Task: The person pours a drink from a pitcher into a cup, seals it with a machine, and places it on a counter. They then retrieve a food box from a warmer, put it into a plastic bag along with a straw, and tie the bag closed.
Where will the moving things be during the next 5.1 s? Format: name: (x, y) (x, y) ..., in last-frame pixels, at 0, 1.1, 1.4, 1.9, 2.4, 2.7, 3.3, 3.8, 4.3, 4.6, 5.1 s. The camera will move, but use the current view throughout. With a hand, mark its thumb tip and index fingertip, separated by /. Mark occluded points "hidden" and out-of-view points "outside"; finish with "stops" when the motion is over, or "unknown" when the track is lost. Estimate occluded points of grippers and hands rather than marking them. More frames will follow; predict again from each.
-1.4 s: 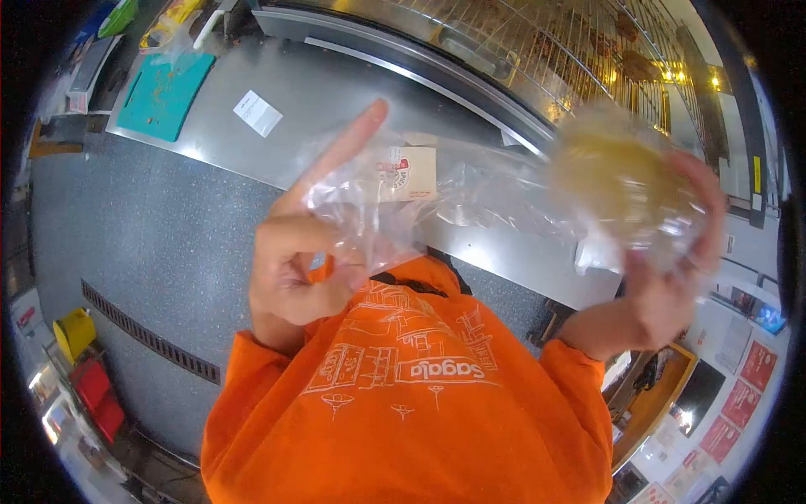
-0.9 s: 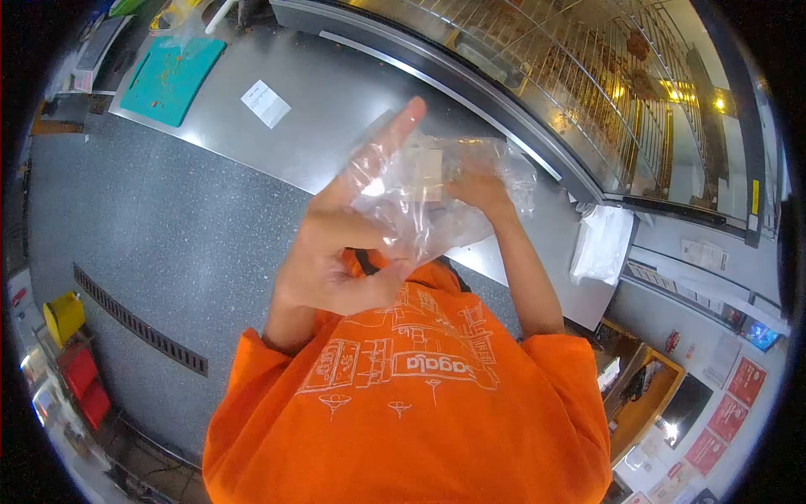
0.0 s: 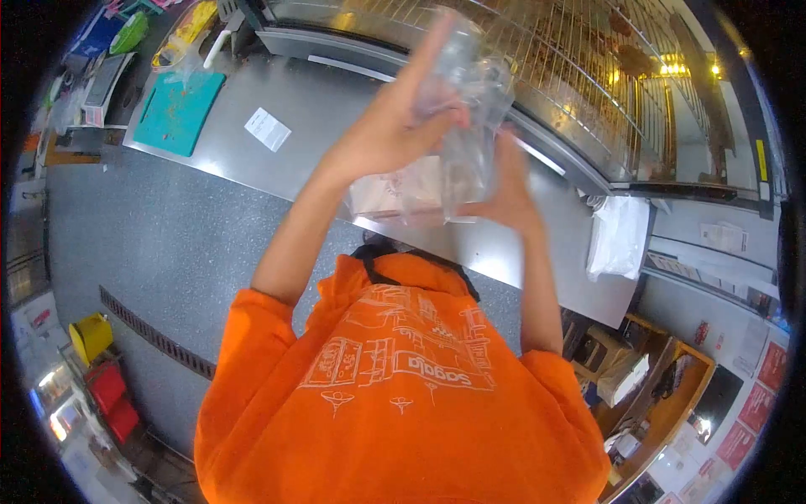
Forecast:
clear plastic bag: (447, 139) (371, 195) (426, 174) (430, 201) (538, 307) (679, 333) (597, 237) (609, 309) (571, 256) (574, 246) (538, 247)
sealed plastic drink cup: (466, 189) (437, 184) (431, 222) (442, 233) (504, 370) (659, 358) (587, 265) (587, 344) (550, 298) (551, 281) (507, 250)
cream and red food box: (398, 189) (377, 183) (390, 167) (404, 161) (519, 210) (672, 301) (579, 178) (627, 271) (580, 232) (583, 224) (550, 237)
left hand: (475, 118)/(455, 31) (434, 197)/(431, 169) (441, 183)/(436, 156) (439, 191)/(441, 171) (559, 303)/(548, 283) (686, 247)/(668, 245) (582, 221)/(575, 209) (606, 320)/(606, 305) (562, 270)/(571, 264) (542, 246)/(555, 240) (526, 232)/(535, 223)
right hand: (463, 191)/(498, 130) (368, 234)/(367, 206) (398, 197)/(393, 187) (485, 178)/(484, 173) (632, 222)/(638, 215) (592, 163)/(607, 145) (589, 223)/(586, 220) (629, 306)/(626, 283) (564, 280)/(569, 263) (561, 262)/(566, 250) (539, 249)/(545, 236)

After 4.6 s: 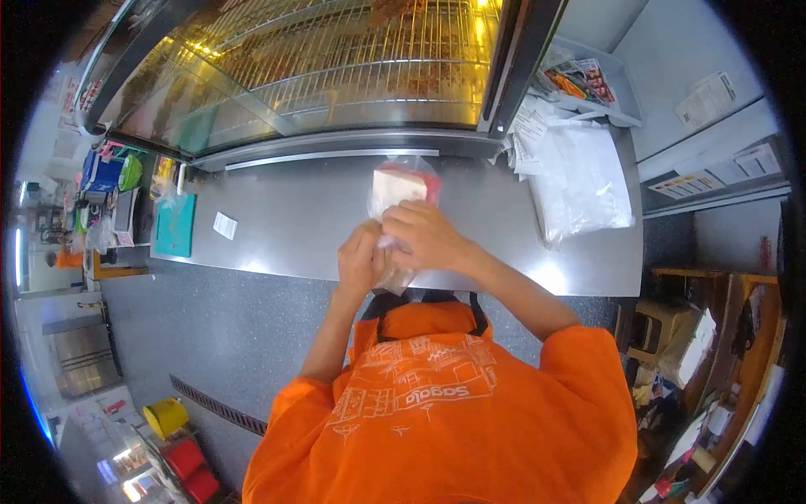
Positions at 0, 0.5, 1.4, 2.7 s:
clear plastic bag: (401, 224) (391, 241) (378, 244) (259, 274)
sealed plastic drink cup: (394, 271) (358, 257) (351, 255) (256, 279)
cream and red food box: (404, 195) (405, 227) (398, 229) (261, 267)
left hand: (381, 240)/(381, 227) (393, 231)/(391, 219) (400, 229)/(387, 218) (194, 230)/(182, 218)
right hand: (397, 247)/(396, 232) (407, 242)/(406, 227) (402, 222)/(405, 224) (85, 159)/(92, 132)

